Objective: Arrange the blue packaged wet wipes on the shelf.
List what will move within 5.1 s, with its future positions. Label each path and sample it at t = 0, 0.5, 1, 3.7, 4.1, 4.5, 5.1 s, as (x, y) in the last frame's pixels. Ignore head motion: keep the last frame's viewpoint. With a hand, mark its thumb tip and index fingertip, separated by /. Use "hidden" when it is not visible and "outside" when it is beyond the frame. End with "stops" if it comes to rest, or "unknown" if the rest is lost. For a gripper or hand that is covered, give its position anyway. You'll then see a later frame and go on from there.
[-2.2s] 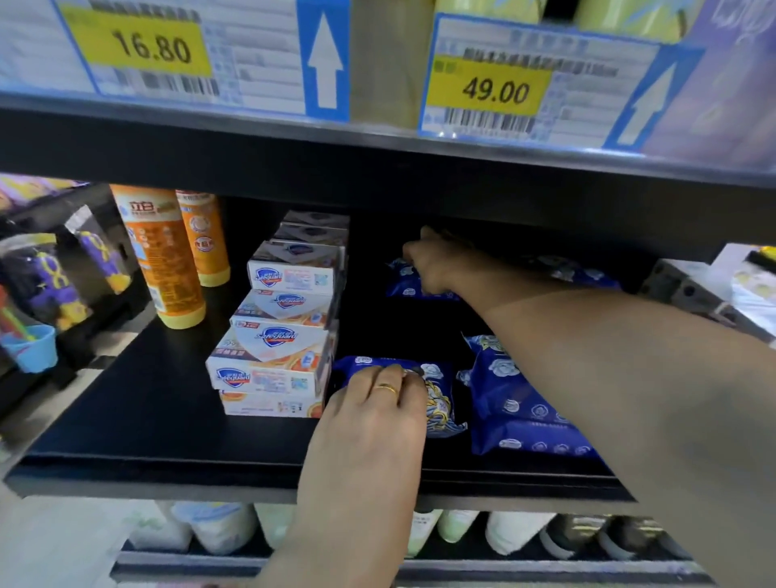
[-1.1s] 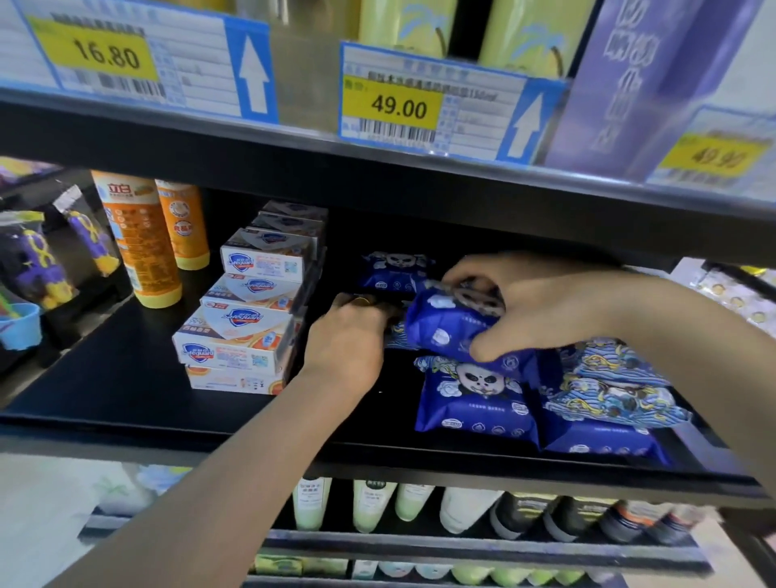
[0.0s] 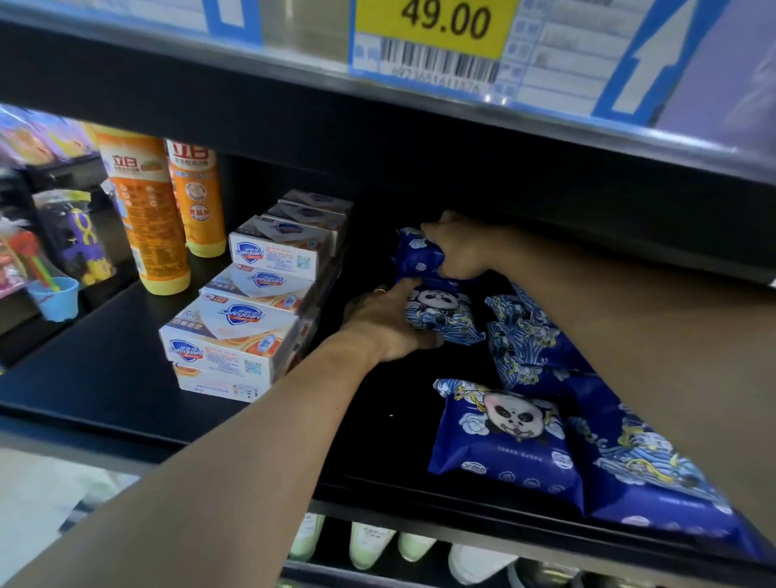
blue panda wet wipes pack: (436, 312) (450, 313) (455, 322) (509, 349) stops
blue panda wet wipes pack: (421, 252) (430, 255) (439, 258) (478, 292) (479, 304) (487, 298) (537, 310)
blue panda wet wipes pack: hidden hidden hidden (523, 252) (480, 252) (478, 245) (517, 248)
left hand: (444, 339)/(419, 276) (457, 342)/(429, 278) (431, 329)/(423, 282) (474, 317)/(407, 266) (460, 325)/(425, 274) (464, 302)/(440, 263) (488, 334)/(471, 302)
right hand: (446, 264)/(429, 223) (456, 266)/(436, 230) (446, 259)/(433, 237) (485, 243)/(471, 225) (462, 244)/(437, 224) (456, 236)/(446, 221) (531, 245)/(541, 270)

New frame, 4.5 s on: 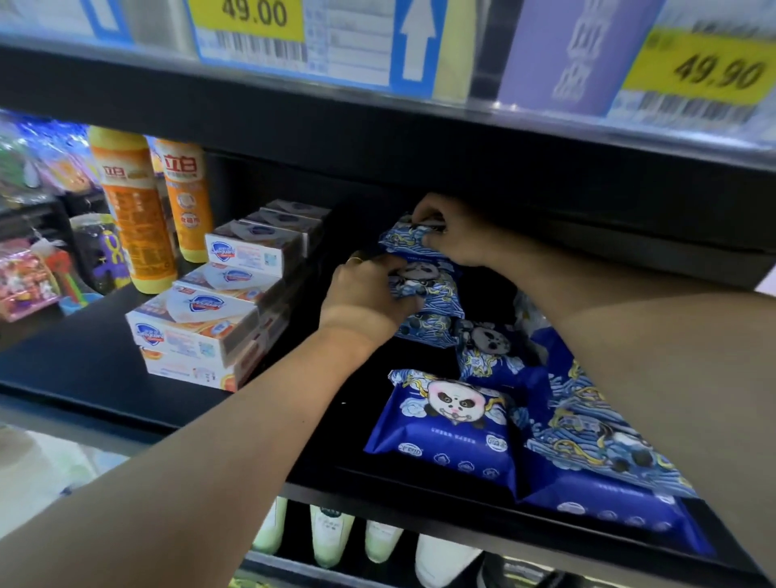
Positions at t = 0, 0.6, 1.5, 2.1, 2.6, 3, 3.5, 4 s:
blue panda wet wipes pack: (423, 285) (417, 273) (369, 279) (369, 279) (369, 279) (369, 279) hidden hidden
blue panda wet wipes pack: (446, 422) (446, 422) (387, 412) (406, 371) (407, 353) (408, 359) (397, 350) (397, 350)
blue panda wet wipes pack: (492, 350) (492, 350) (506, 359) (500, 281) (409, 266) (412, 269) (417, 264) (417, 261)
blue panda wet wipes pack: (570, 382) (570, 382) (570, 382) (570, 382) (570, 382) (570, 382) (570, 382) (667, 389)
left hand: (425, 299)/(405, 263) (433, 322)/(420, 294) (379, 452)/(401, 360) (403, 398)/(418, 321) (402, 373)/(411, 312) (424, 379)/(428, 321) (628, 460)/(588, 307) (609, 467)/(558, 356)
right hand: (424, 238)/(414, 225) (483, 241)/(487, 263) (469, 354)/(496, 344) (470, 271)/(495, 277) (415, 281)/(401, 244) (424, 278)/(414, 229) (435, 257)/(439, 244) (538, 312)/(556, 302)

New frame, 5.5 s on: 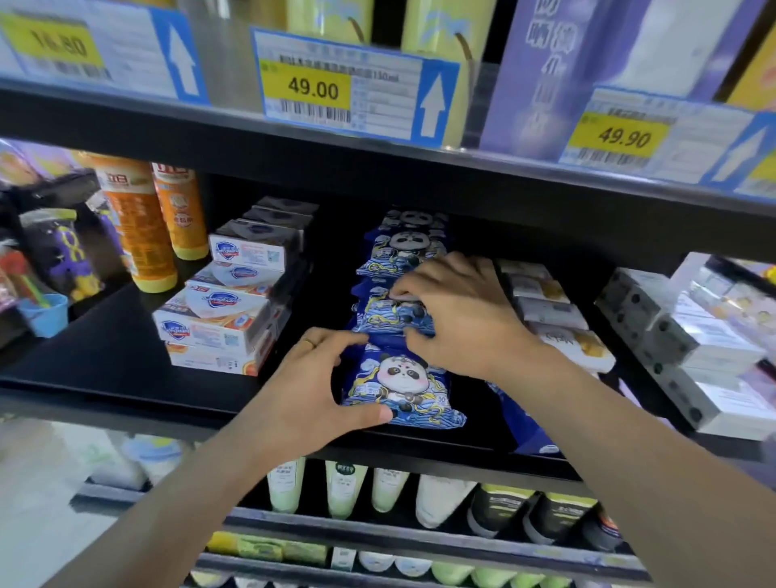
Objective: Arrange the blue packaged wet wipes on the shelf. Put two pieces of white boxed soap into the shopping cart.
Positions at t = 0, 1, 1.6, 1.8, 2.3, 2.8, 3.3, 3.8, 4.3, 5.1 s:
blue panda wet wipes pack: (400, 386) (412, 379) (396, 376) (402, 401) stops
blue panda wet wipes pack: (527, 427) (559, 412) (516, 334) (413, 333) (387, 348) (405, 351) stops
white MeLy soap bar: (572, 347) (572, 347) (572, 347) (572, 347) (572, 347) (572, 347) (572, 347) (572, 347) (577, 354) (586, 365)
left hand: (390, 419)/(371, 337) (447, 413)/(437, 374) (392, 392)/(381, 353) (339, 367)/(333, 314) (368, 366)/(367, 308) (403, 352)/(416, 318) (556, 432)/(554, 418) (539, 396)/(521, 346) (552, 379)/(543, 337) (593, 388)/(544, 334)
right hand: (407, 333)/(398, 295) (575, 445)/(545, 386) (529, 379)/(526, 316) (432, 372)/(430, 314) (401, 381)/(387, 326) (510, 384)/(494, 361) (632, 445)/(628, 431) (596, 382)/(622, 325) (585, 383)/(609, 338) (599, 401)/(613, 348)

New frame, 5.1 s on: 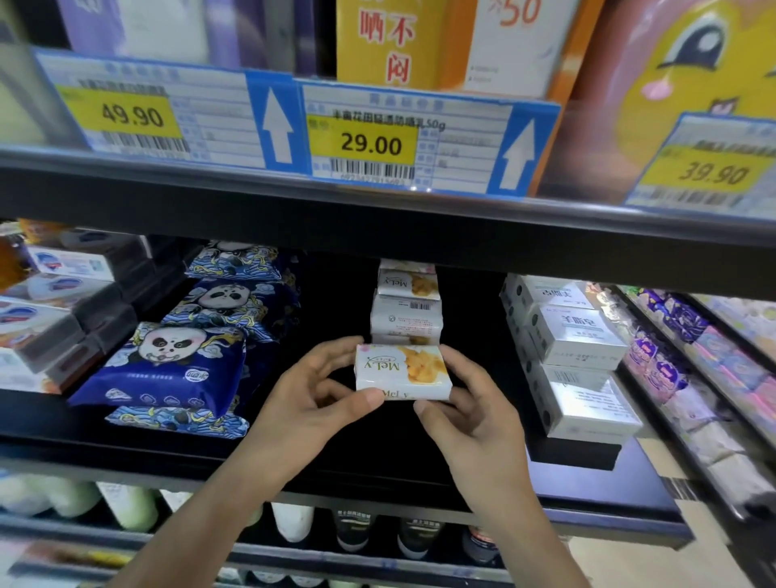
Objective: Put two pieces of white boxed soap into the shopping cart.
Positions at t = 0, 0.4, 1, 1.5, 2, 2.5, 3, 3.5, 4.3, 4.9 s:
left hand: (386, 397)/(364, 337) (388, 397)/(370, 339) (374, 415)/(373, 346) (372, 408)/(369, 337) (380, 409)/(371, 352) (374, 392)/(369, 343) (371, 402)/(377, 343) (375, 399)/(377, 356) (375, 394)/(379, 363) (371, 386)/(376, 375)
right hand: (419, 409)/(436, 350) (420, 415)/(437, 349) (423, 422)/(426, 358) (417, 419)/(427, 352) (412, 420)/(431, 344) (407, 412)/(417, 364) (404, 408)/(416, 365) (405, 413)/(418, 365) (411, 403)/(417, 370) (410, 402)/(426, 355)

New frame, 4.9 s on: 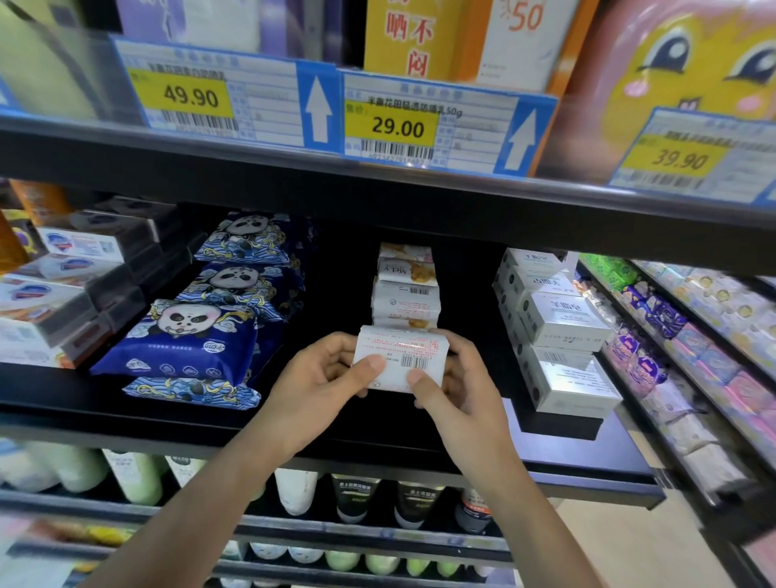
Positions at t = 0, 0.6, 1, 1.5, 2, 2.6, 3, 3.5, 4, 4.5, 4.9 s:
white MeLy soap bar: (400, 359) (396, 358) (400, 355) (402, 355) (410, 366) (416, 372) (395, 372) (368, 386) (324, 376) (309, 370) (309, 370)
white MeLy soap bar: (401, 333) (401, 333) (401, 333) (401, 333) (401, 333) (401, 333) (401, 333) (401, 333) (400, 349) (427, 359) (449, 372)
left hand: (377, 360)/(380, 352) (372, 353)/(378, 353) (402, 379)/(376, 312) (393, 390)/(383, 316) (406, 384)/(398, 358) (401, 381)/(405, 393) (382, 348)/(374, 392) (366, 420)/(363, 351) (281, 425)/(309, 378) (396, 403)/(389, 327) (433, 413)/(411, 319)
right hand: (412, 375)/(427, 332) (397, 399)/(429, 320) (399, 391)/(428, 332) (400, 388)/(428, 334) (407, 380)/(427, 344) (416, 375)/(431, 360) (406, 382)/(432, 326) (369, 372)/(388, 361) (397, 380)/(412, 321) (427, 387)/(442, 334) (448, 412)/(466, 346)

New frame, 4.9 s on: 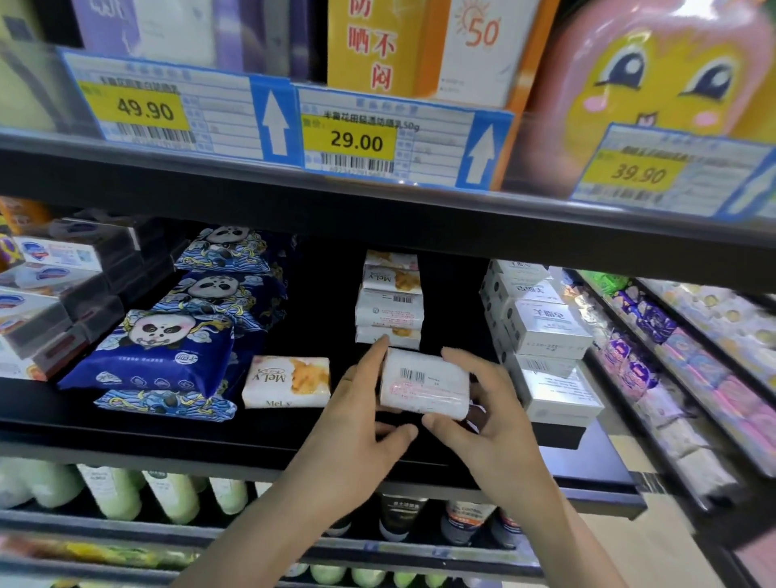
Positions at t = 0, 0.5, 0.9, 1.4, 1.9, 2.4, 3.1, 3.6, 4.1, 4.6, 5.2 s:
white MeLy soap bar: (424, 383) (423, 387) (419, 384) (420, 385) (421, 383) (416, 386) (417, 389) (416, 384) (417, 384) (410, 388) (409, 389)
left hand: (412, 424)/(389, 328) (398, 422)/(400, 352) (394, 419)/(390, 352) (391, 423)/(386, 354) (394, 427)/(388, 348) (390, 418)/(398, 352) (393, 414)/(400, 366) (394, 403)/(398, 367) (402, 399)/(398, 358) (392, 392)/(392, 372) (378, 379)/(381, 359)
right hand: (427, 422)/(445, 355) (434, 427)/(454, 347) (430, 427)/(448, 353) (425, 422)/(451, 347) (429, 421)/(435, 362) (426, 420)/(432, 369) (429, 421)/(436, 361) (430, 411)/(437, 371) (436, 406)/(436, 373) (423, 411)/(442, 353) (409, 434)/(435, 360)

